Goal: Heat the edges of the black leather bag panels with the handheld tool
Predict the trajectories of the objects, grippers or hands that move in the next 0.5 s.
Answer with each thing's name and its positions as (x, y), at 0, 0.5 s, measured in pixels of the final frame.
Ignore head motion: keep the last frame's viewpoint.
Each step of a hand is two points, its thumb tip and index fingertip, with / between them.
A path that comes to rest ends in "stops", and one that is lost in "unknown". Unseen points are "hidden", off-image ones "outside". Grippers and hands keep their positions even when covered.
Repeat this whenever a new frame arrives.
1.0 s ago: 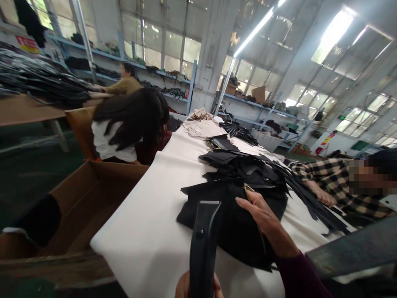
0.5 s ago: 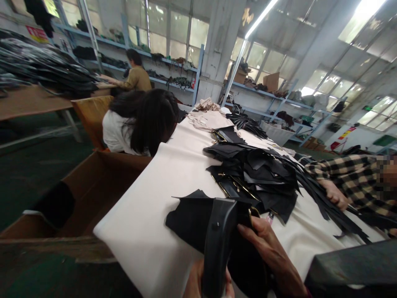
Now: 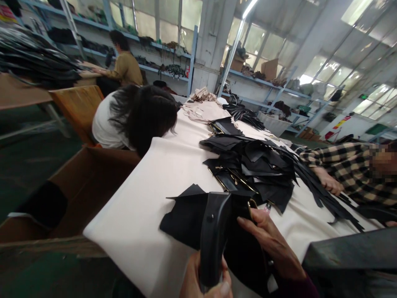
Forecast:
right hand: (237, 219)/(239, 230) (244, 210)/(239, 215)

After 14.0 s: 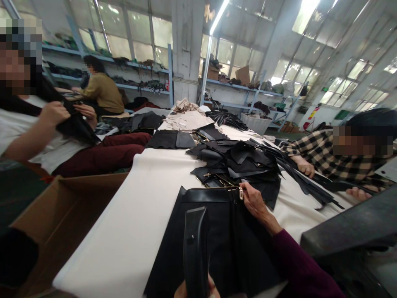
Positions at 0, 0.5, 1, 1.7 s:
black leather bag panel with gold hardware: (217, 242) (209, 265) (195, 276) (208, 257)
right hand: (243, 190)/(238, 190) (245, 200)/(249, 213) (241, 217)/(241, 218) (245, 204)/(245, 204)

